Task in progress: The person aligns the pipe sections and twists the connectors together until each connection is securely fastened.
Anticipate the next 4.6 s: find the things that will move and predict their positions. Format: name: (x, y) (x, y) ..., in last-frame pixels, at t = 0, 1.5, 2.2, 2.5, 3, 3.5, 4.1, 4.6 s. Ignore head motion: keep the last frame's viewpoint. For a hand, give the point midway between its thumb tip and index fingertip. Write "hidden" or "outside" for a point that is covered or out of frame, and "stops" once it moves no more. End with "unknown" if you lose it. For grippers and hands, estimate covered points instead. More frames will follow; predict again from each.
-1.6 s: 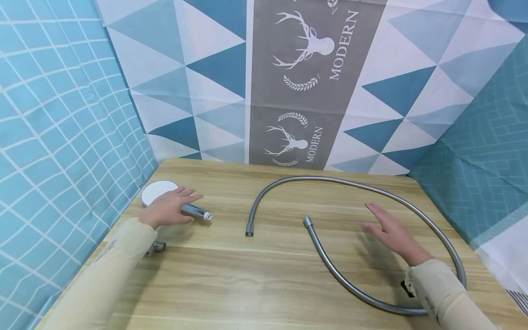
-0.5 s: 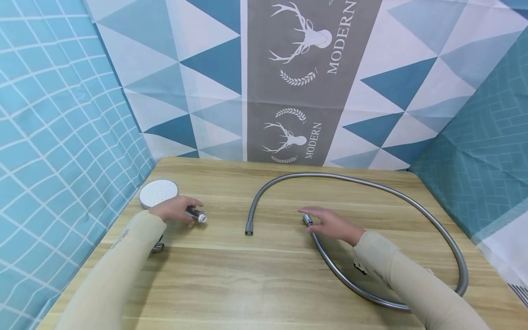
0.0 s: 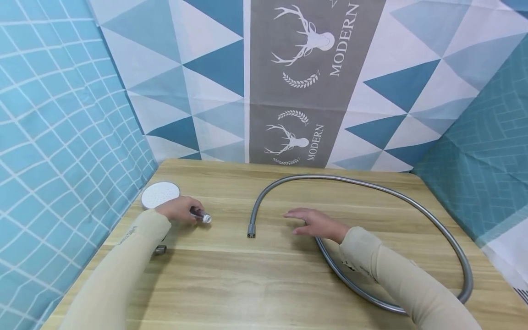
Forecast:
chrome shower head with white round face: (161, 195) (147, 195) (145, 190) (147, 189) (145, 188) (135, 187) stops
left hand: (192, 222) (212, 197) (213, 193) (216, 193) (214, 192) (206, 188) (207, 186) (210, 186)
right hand: (284, 225) (259, 229) (245, 233) (246, 236) (243, 234) (228, 223) (233, 192) (239, 181)

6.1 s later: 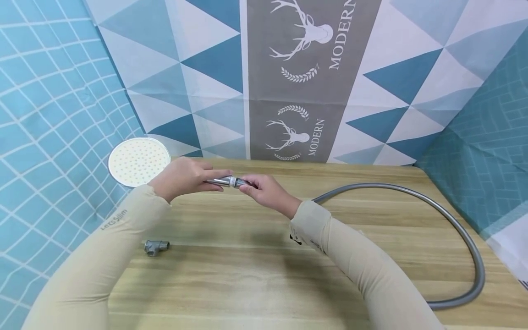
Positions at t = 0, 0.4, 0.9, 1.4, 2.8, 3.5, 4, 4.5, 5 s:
left hand: (221, 183) (223, 185) (223, 187) (222, 189) (225, 188) (222, 190) stops
right hand: (233, 189) (237, 194) (235, 195) (234, 197) (241, 196) stops

